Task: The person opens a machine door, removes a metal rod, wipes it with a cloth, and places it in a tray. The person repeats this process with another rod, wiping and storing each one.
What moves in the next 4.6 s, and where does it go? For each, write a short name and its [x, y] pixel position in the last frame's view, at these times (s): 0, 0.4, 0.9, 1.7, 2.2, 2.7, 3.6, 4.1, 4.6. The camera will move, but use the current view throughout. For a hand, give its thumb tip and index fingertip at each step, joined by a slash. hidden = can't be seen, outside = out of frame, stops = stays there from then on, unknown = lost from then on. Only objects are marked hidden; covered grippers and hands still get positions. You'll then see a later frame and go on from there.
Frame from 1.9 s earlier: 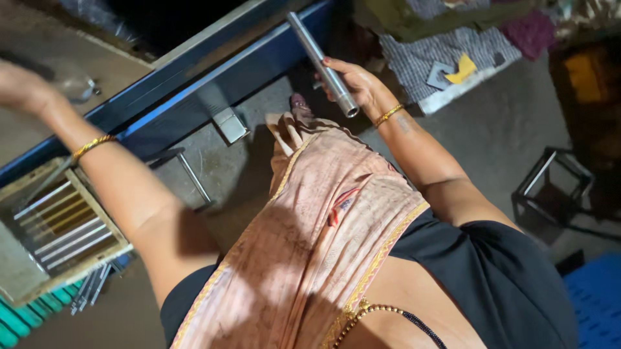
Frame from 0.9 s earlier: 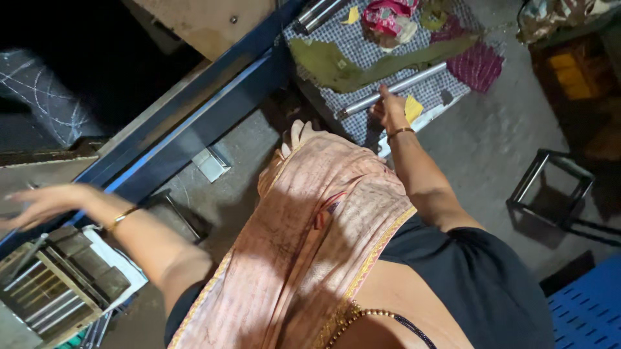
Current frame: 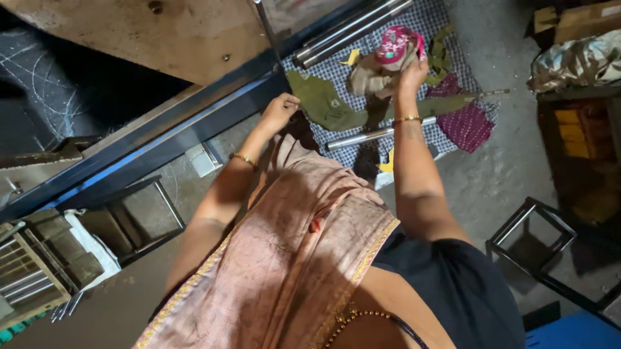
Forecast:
dark metal rod with bright ends: [353, 34] [353, 34] [358, 31] [365, 49] [314, 105] [245, 78] outside outside outside
pink and beige patterned cloth: [386, 62] [357, 93] [351, 91] stops
left hand: [307, 95]/[310, 88] [307, 44]/[305, 40] [312, 31]/[314, 39] [318, 58]/[320, 64] [248, 137]/[248, 130] [144, 187]/[134, 178] outside outside outside
right hand: [422, 31]/[412, 22] [330, 100]/[341, 68] [360, 36]/[359, 34] [357, 28]/[355, 27] [290, 110]/[286, 104] [205, 120]/[204, 100] outside outside outside

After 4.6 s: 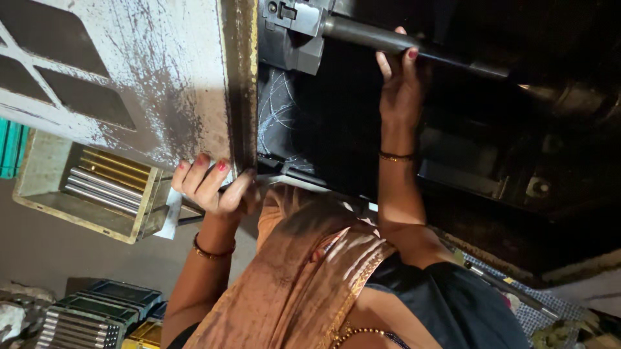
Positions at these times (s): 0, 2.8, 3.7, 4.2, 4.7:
sliding machine door with handle: [126, 82] [180, 111] [165, 96] [173, 115] [163, 111]
left hand: [251, 178]/[252, 173] [194, 151]/[197, 146] [196, 148]/[199, 147] stops

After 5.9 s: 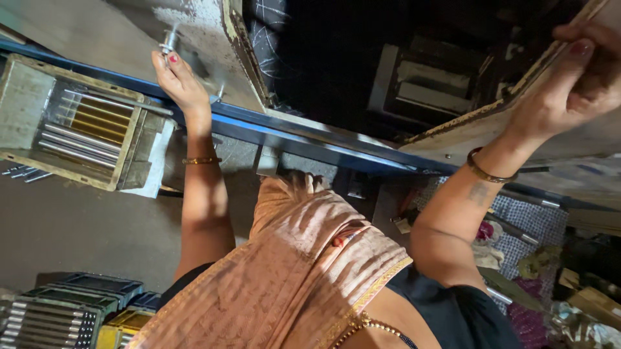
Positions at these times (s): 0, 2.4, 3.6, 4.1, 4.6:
sliding machine door with handle: [141, 44] [161, 47] [300, 49] [300, 58] [279, 91]
left hand: [171, 53]/[177, 62] [173, 32]/[186, 41] [388, 119]/[382, 104] [405, 117]/[401, 101] [403, 125]/[402, 107]
right hand: [591, 42]/[581, 32] [601, 96]/outside [573, 118]/[599, 80] [579, 103]/outside [461, 129]/[511, 128]

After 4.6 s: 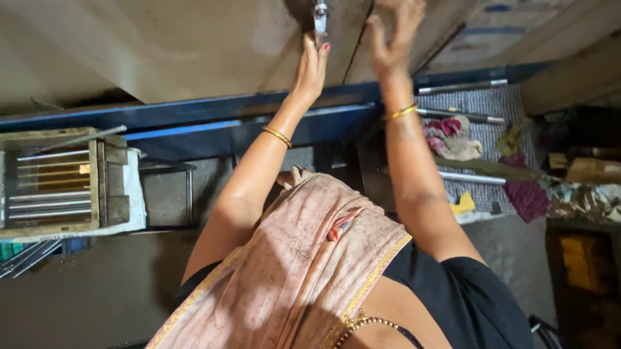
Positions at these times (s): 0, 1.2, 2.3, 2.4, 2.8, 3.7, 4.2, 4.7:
shiny steel rod: [466, 178] [466, 178] [466, 178] [466, 178] [466, 178] [466, 178] [475, 181] [485, 174]
pink and beige patterned cloth: [452, 138] [452, 138] [471, 132] [473, 131] [410, 151] [389, 169] [378, 162] [418, 162]
sliding machine door with handle: [209, 48] [302, 90] stops
left hand: [329, 38]/[323, 25] [364, 178]/[367, 175] [397, 164]/[396, 157] [401, 160]/[399, 153] [393, 141]/[397, 126] [415, 152]/[413, 141] [393, 155]/[396, 149] [423, 158]/[424, 147]
right hand: [369, 3]/outside [430, 149]/[426, 147] unknown

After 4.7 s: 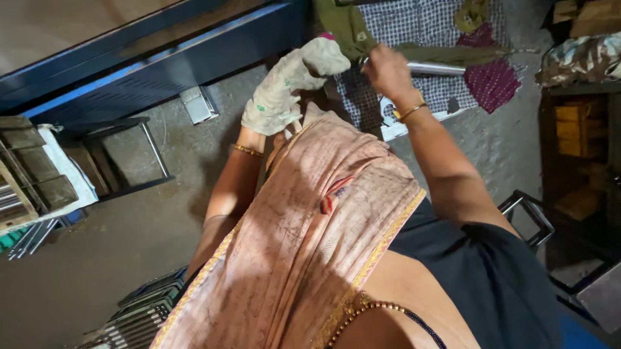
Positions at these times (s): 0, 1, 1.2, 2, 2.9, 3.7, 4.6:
shiny steel rod: [415, 67] [388, 42] [412, 46] [429, 66] [282, 64] [231, 28] [283, 32]
pink and beige patterned cloth: [291, 82] [318, 96] [314, 110] [281, 141] [254, 82] [272, 70] [291, 96]
left hand: [303, 73]/[312, 55] [345, 78]/[351, 59] [339, 88]/[343, 69] [328, 146]/[335, 115] [267, 63]/[258, 42] [259, 37]/[254, 18] [313, 102]/[305, 87]
right hand: [365, 64]/[369, 52] outside outside outside/[620, 1] [505, 1]/[435, 35] [408, 38]/[337, 11] [353, 83]/[321, 66]

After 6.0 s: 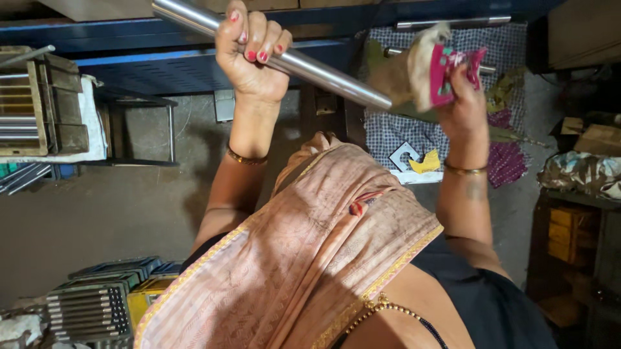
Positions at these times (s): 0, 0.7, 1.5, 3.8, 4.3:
shiny steel rod: [274, 56] [272, 68] [271, 57] [351, 101] [362, 94]
pink and beige patterned cloth: [441, 70] [371, 102] [386, 84] [442, 84] [444, 91]
left hand: [235, 14]/[241, 37] [258, 51]/[256, 61] [240, 15]/[243, 40] [366, 113]/[354, 111] [391, 99]/[378, 104]
right hand: [451, 70]/[438, 54] [355, 127]/[349, 99] [355, 102]/[356, 76] [427, 91]/[446, 77] [348, 132]/[359, 115]

